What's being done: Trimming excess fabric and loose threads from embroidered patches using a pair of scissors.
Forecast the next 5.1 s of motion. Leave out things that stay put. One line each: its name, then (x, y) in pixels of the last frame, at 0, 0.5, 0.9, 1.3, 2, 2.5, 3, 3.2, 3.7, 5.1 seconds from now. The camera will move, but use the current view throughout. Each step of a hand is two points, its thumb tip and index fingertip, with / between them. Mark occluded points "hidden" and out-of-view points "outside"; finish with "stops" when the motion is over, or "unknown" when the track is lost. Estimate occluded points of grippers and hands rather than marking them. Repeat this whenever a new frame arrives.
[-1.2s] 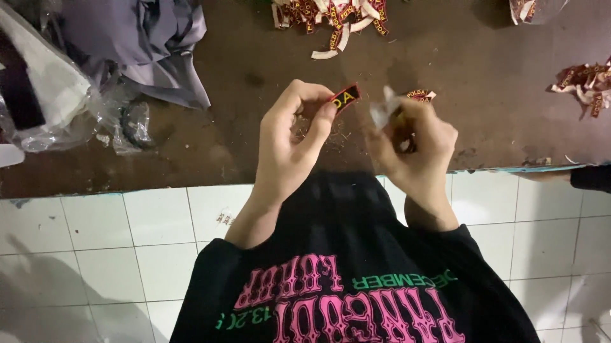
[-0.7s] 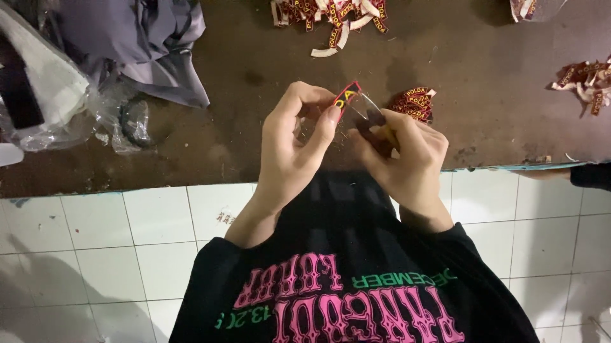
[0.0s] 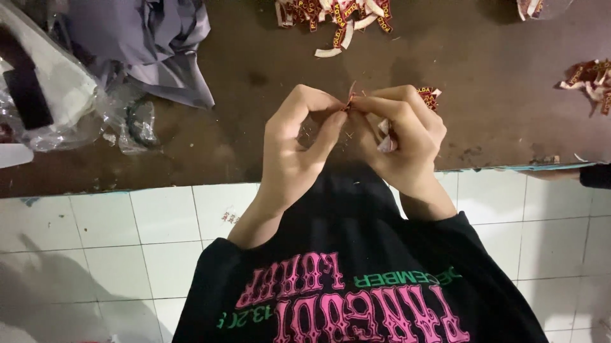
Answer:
red and black embroidered POLDA patch: (349, 101) (337, 94) (335, 99) (337, 102) (335, 108) (335, 108) (337, 106) (340, 107) (352, 113) (350, 98)
small metal thread snips: (388, 135) (391, 145) (380, 118) (381, 119) (371, 121) (374, 120) (382, 119) (382, 117) (418, 115) (381, 122)
left hand: (342, 112)/(340, 115) (330, 101)/(328, 106) (328, 101)/(334, 100) (332, 105)/(337, 105) (331, 109)/(335, 105) (328, 107)/(336, 105) (328, 105)/(335, 98) (331, 108)/(339, 101) (343, 115)/(351, 112) (336, 113)/(340, 126)
right hand: (354, 109)/(359, 102) (377, 131)/(371, 126) (364, 126)/(385, 105) (363, 125)/(380, 113) (357, 128)/(363, 110) (359, 127)/(367, 112) (364, 128)/(378, 108) (367, 123)/(376, 108) (391, 129)/(399, 90) (357, 130)/(383, 118)

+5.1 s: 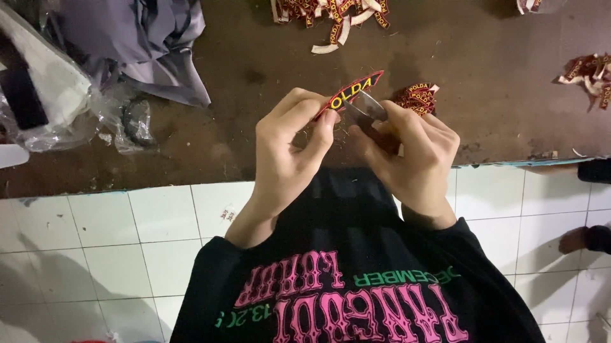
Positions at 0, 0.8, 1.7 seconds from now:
left hand: (331, 111)/(336, 124) (325, 114)/(330, 111) (320, 113)/(323, 109)
right hand: (354, 128)/(379, 115) (350, 123)/(366, 103) (354, 132)/(376, 114)

